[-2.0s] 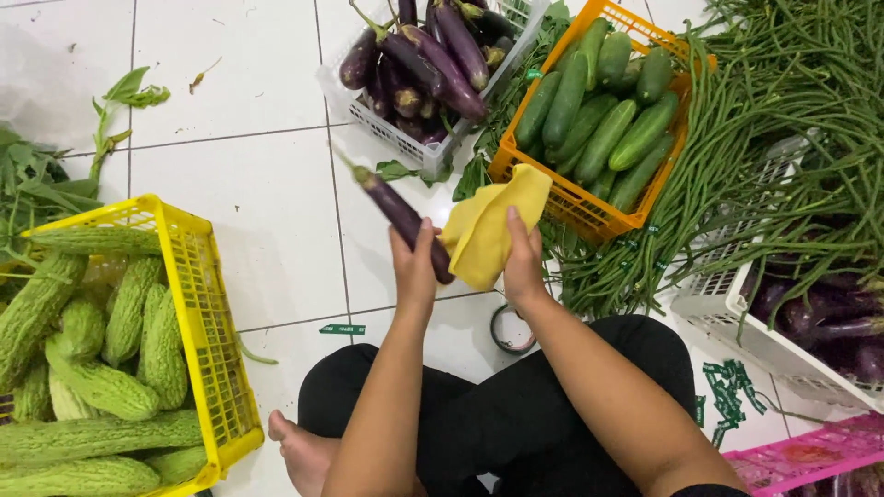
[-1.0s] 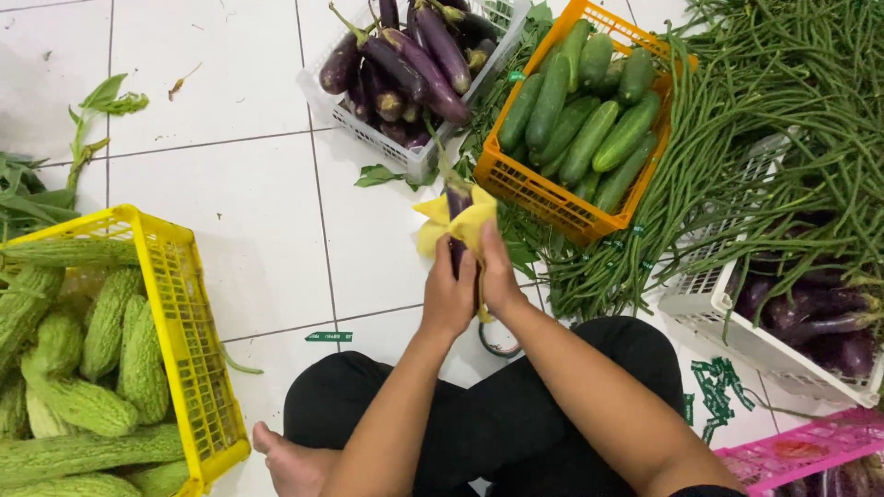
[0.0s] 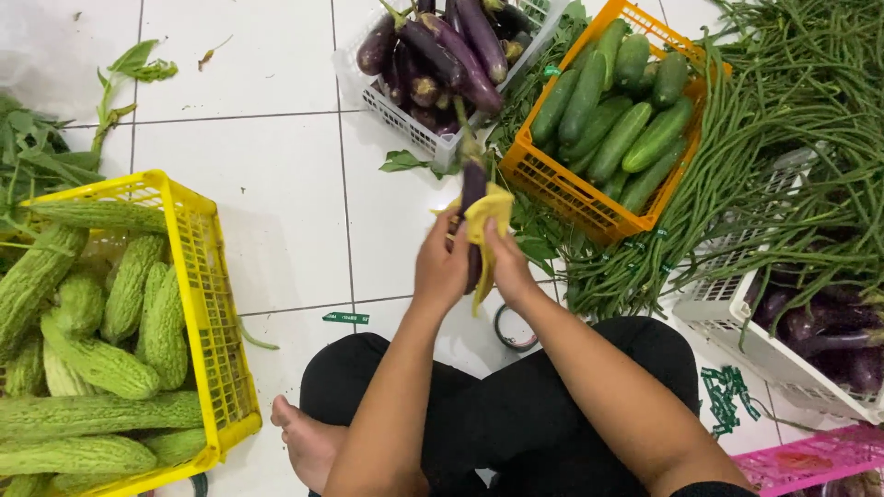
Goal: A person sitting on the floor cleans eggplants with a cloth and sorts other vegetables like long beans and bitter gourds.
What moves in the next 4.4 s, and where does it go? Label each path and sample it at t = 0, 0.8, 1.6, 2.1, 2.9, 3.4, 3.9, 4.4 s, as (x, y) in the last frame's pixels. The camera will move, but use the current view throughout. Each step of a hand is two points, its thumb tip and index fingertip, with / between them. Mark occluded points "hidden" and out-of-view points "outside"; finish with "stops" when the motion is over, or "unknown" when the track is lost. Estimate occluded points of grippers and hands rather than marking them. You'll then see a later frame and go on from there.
long purple eggplant: (474, 214) (442, 205) (466, 206) (490, 214) (485, 221) (442, 219) (424, 217) (438, 232)
yellow cloth: (486, 221) (475, 263) (497, 195) (502, 195) (517, 216) (492, 243) (480, 195) (493, 227)
left hand: (467, 224)/(464, 212) (480, 224)/(464, 208) (463, 223)/(471, 204) (476, 230)/(495, 212) (516, 263)/(485, 210) (464, 215)/(458, 203) (455, 218)/(442, 203) (479, 230)/(467, 222)
right hand: (488, 219)/(477, 223) (492, 223)/(472, 256) (489, 245)/(466, 239) (506, 225)/(488, 210) (518, 213)/(506, 233) (488, 233)/(485, 239) (520, 215)/(495, 232) (513, 209)/(503, 221)

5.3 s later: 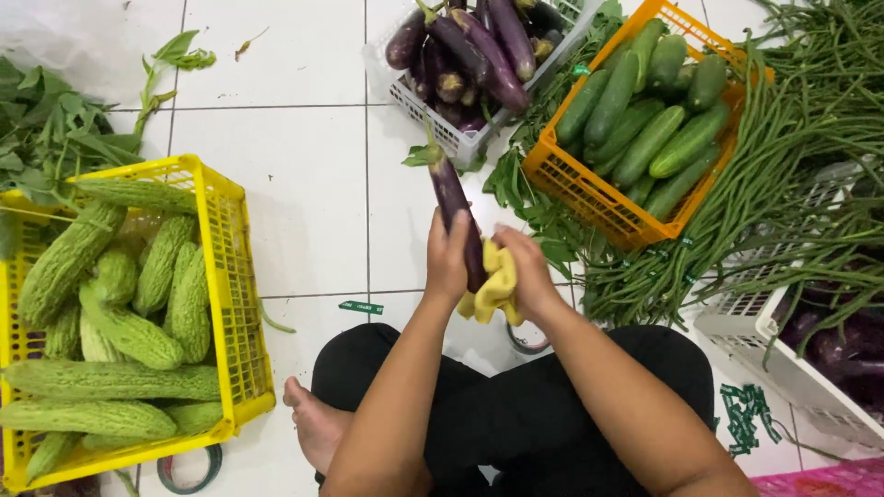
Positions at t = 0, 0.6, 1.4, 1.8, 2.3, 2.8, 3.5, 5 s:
long purple eggplant: (457, 218) (504, 256) (507, 235) (442, 198) (488, 243) (470, 200) (438, 221) (516, 31)
yellow cloth: (493, 283) (501, 198) (525, 193) (463, 239) (494, 201) (495, 239) (500, 254) (540, 78)
left hand: (461, 213)/(470, 209) (498, 229)/(506, 210) (518, 227)/(501, 193) (433, 209)/(432, 183) (469, 219)/(496, 211) (470, 225)/(465, 189) (438, 200)/(430, 203) (465, 195)/(465, 172)
right hand: (496, 234)/(493, 246) (499, 231)/(518, 176) (542, 218)/(550, 189) (467, 255)/(477, 207) (500, 213)/(512, 173) (491, 233)/(487, 212) (495, 225)/(497, 254) (516, 60)/(557, 28)

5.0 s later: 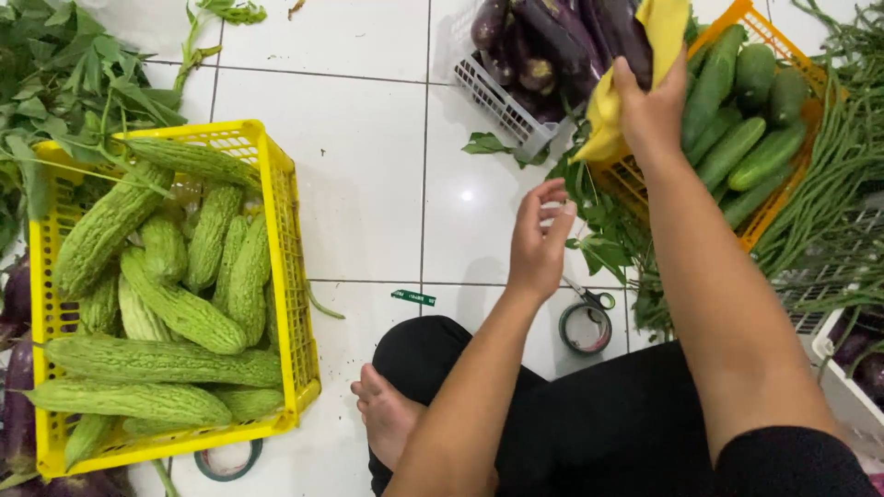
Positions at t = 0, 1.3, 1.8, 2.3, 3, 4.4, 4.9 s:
yellow cloth: (628, 86) (573, 237) stops
roll of dark green tape: (584, 329) (584, 329) (573, 337) (575, 325) (589, 331) (612, 338) (612, 338)
bunch of green long beans: hidden hidden hidden hidden hidden outside (805, 421)
left hand: (570, 212)/(562, 184) (586, 297)/(569, 276) (555, 313)/(567, 305) (569, 311)/(565, 288) (587, 317)/(586, 284) outside (864, 376)/(851, 360)
right hand: (620, 66)/(669, 36) (793, 396)/(762, 369) (787, 398)/(763, 373) (792, 399)/(765, 376) outside (883, 397)/(879, 387) (883, 421)/(875, 391)

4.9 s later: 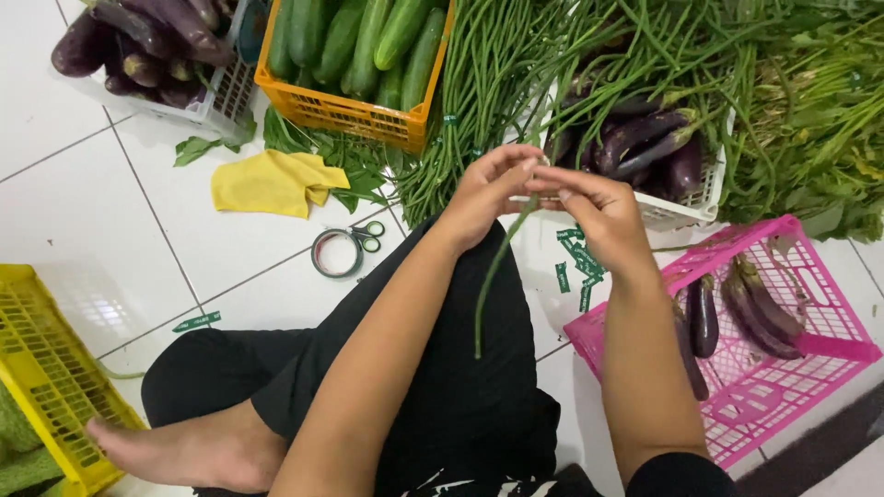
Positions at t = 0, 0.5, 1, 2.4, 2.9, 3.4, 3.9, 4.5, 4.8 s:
bunch of green long beans: (514, 232) (512, 246) (548, 220) (509, 111) (507, 115) (497, 124) (500, 132) (507, 159) (501, 204)
left hand: (531, 163)/(539, 153) (531, 206)/(528, 187) (496, 294)/(510, 295) (453, 149)/(462, 152) (452, 151)/(461, 154) (448, 152)/(460, 151) (470, 168)/(472, 168) (431, 221)/(434, 231) (407, 300)/(407, 306)
right hand: (563, 194)/(540, 171) (530, 181)/(548, 174) (614, 143)/(592, 142) (535, 138)/(534, 138) (533, 158)/(533, 142) (513, 137)/(504, 134) (493, 150)/(486, 134) (552, 133)/(531, 155) (577, 101)/(551, 105)

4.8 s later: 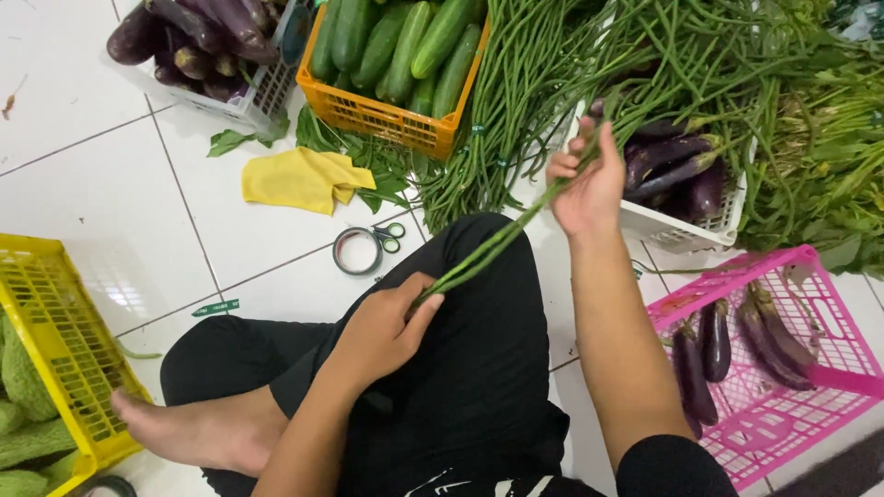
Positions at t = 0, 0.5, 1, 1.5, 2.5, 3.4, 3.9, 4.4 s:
bunch of green long beans: (532, 211) (551, 122) (543, 130) (537, 132) (542, 152) (579, 149) (613, 163) (597, 163)
left hand: (435, 295)/(434, 302) (483, 184)/(471, 174) (474, 177)/(468, 175) (472, 180)/(467, 180) (502, 214)/(493, 216) (489, 224)/(478, 216) (491, 232)/(486, 211) (482, 228)/(471, 209)
right hand: (613, 120)/(587, 121) (624, 80)/(631, 81) (644, 130)/(664, 120) (627, 148)/(628, 141) (491, 221)/(490, 237) (580, 99)/(567, 76) (740, 89)/(668, 84) (706, 83)/(672, 64)

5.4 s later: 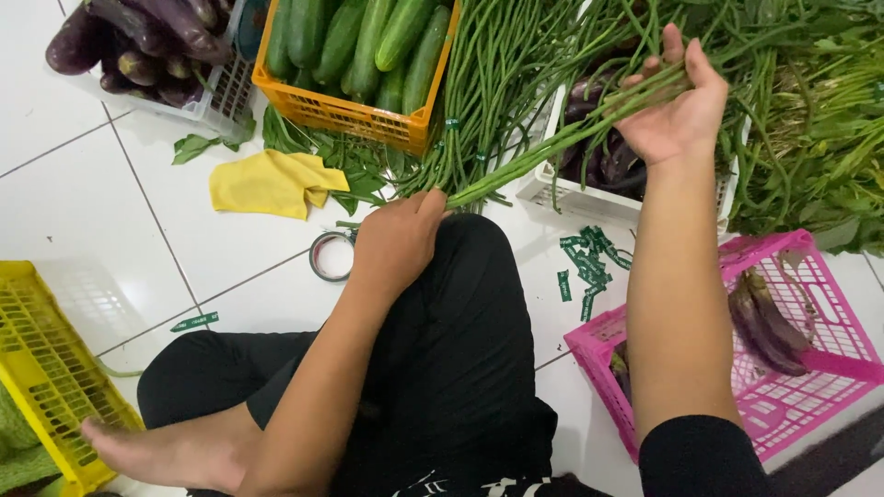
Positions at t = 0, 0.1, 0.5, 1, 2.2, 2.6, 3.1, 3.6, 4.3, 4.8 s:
bunch of green long beans: (566, 138) (568, 141) (478, 171) (505, 97) (529, 150) (519, 100) (446, 54) (471, 68) (473, 74) (489, 81)
left hand: (439, 212)/(427, 210) (435, 212)/(425, 212) (410, 205)/(400, 212) (453, 151)/(468, 158) (485, 189)/(468, 186) (494, 139)/(480, 153) (416, 124)/(415, 122) (421, 126)/(420, 125) (427, 133)/(427, 130) (451, 125)/(463, 137)
right hand: (697, 42)/(673, 31) (703, 45)/(679, 31) (794, 30)/(742, 16) (536, 97)/(543, 70) (568, 75)/(558, 72) (574, 145)/(603, 116) (633, 54)/(644, 23) (621, 42)/(617, 55) (653, 58)/(635, 69) (499, 190)/(490, 207)

